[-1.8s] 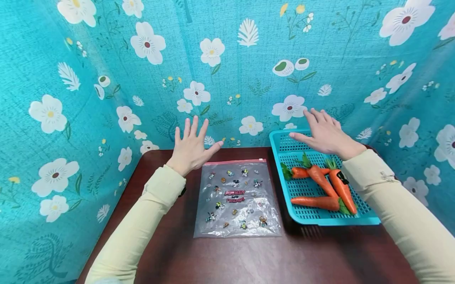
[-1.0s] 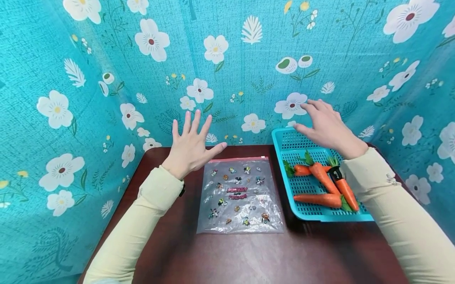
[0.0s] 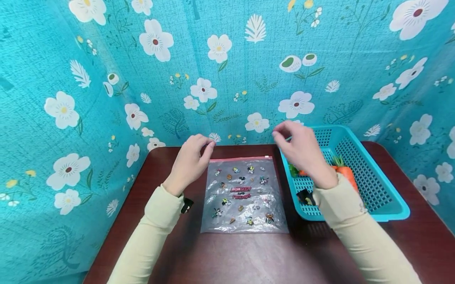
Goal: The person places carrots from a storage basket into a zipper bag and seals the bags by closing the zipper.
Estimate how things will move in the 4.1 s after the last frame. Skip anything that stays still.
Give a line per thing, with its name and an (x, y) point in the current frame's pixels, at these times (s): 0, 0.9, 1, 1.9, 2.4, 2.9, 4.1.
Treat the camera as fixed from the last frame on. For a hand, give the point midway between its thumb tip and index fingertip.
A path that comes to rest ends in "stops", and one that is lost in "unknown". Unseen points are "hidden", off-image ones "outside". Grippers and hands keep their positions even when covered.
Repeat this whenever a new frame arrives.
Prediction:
clear zipper bag with red zip and cartoon print: (244, 195) (244, 195) (244, 195) (241, 195) (238, 198) (238, 200) (233, 193)
left hand: (218, 146) (211, 179) (211, 181) (212, 181) (214, 184) (214, 188) (212, 175)
right hand: (277, 132) (253, 175) (257, 176) (270, 178) (270, 179) (270, 180) (264, 178)

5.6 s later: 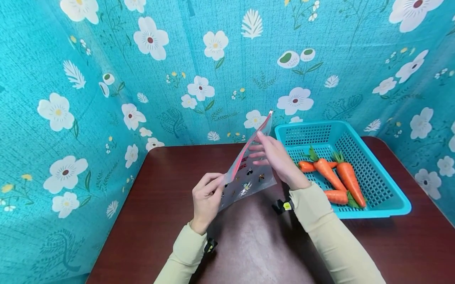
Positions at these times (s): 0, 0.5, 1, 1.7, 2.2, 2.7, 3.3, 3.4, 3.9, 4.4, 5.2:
clear zipper bag with red zip and cartoon print: (246, 170) (248, 170) (242, 163) (241, 190) (235, 193) (239, 193) (244, 193) (244, 194) (241, 190) (247, 193) (257, 197)
left hand: (229, 179) (238, 185) (235, 180) (250, 194) (251, 186) (262, 181) (257, 177) (256, 176) (258, 179) (257, 186) (250, 196)
right hand: (259, 135) (257, 133) (257, 133) (261, 168) (253, 176) (257, 177) (259, 176) (259, 177) (268, 175) (271, 169) (295, 168)

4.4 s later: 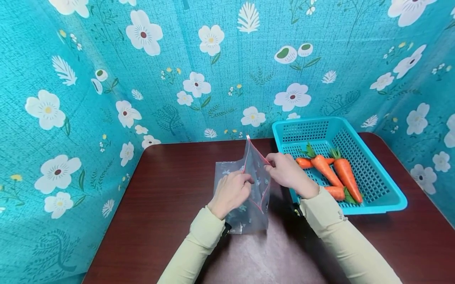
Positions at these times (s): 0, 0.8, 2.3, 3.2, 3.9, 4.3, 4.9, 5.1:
clear zipper bag with red zip and cartoon print: (245, 191) (255, 195) stops
left hand: (255, 184) (248, 193) (249, 183) (255, 182) stops
right hand: (269, 166) (293, 165) (295, 172) (318, 141) (323, 151) (322, 160) (321, 163) (320, 164)

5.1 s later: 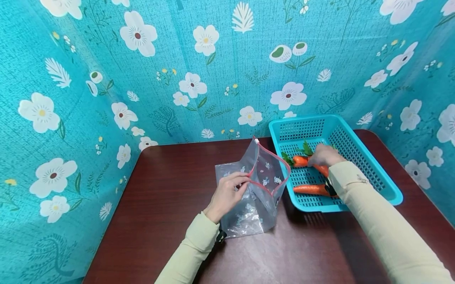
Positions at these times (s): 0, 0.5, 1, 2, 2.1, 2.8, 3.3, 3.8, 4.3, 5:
orange carrot with green leaves: (323, 168) (323, 168) (323, 168) (321, 164) (321, 163) (320, 161) (319, 158) (315, 154) (310, 151) (306, 145)
right hand: (317, 162) (319, 163) (319, 163) (317, 156) (317, 156) (315, 153) (315, 145) (316, 141) (316, 136) (316, 129)

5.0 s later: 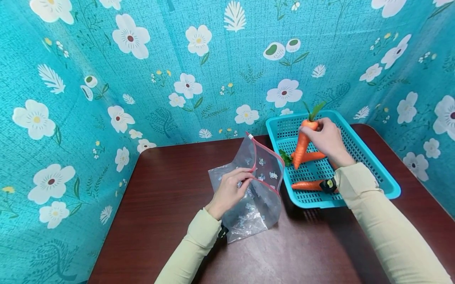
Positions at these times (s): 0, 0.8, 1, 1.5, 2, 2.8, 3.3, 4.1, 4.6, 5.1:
clear zipper bag with red zip and cartoon print: (249, 192) (249, 192) (249, 193) (248, 193) (248, 192) (249, 193) (250, 196) (261, 184) (258, 183) (256, 179)
orange carrot with green leaves: (303, 142) (294, 137) (288, 138) (278, 145) (271, 153) (260, 191) (261, 192) (273, 179) (270, 183) (267, 183)
left hand: (258, 180) (258, 180) (258, 180) (258, 180) (258, 180) (257, 177) (253, 172) (251, 178) (248, 175) (246, 172)
right hand: (312, 125) (306, 118) (299, 121) (287, 129) (279, 142) (279, 150) (285, 159) (287, 147) (289, 149) (289, 152)

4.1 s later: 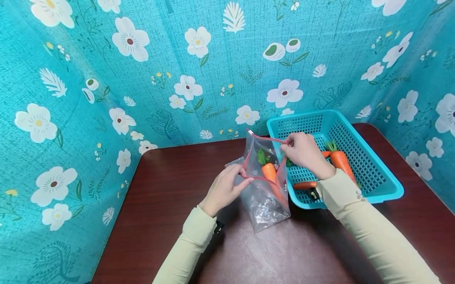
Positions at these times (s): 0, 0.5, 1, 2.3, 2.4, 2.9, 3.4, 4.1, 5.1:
right hand: (288, 147) (290, 150) (290, 152) (289, 149) (290, 146) (297, 137) (298, 132) (297, 139) (299, 155)

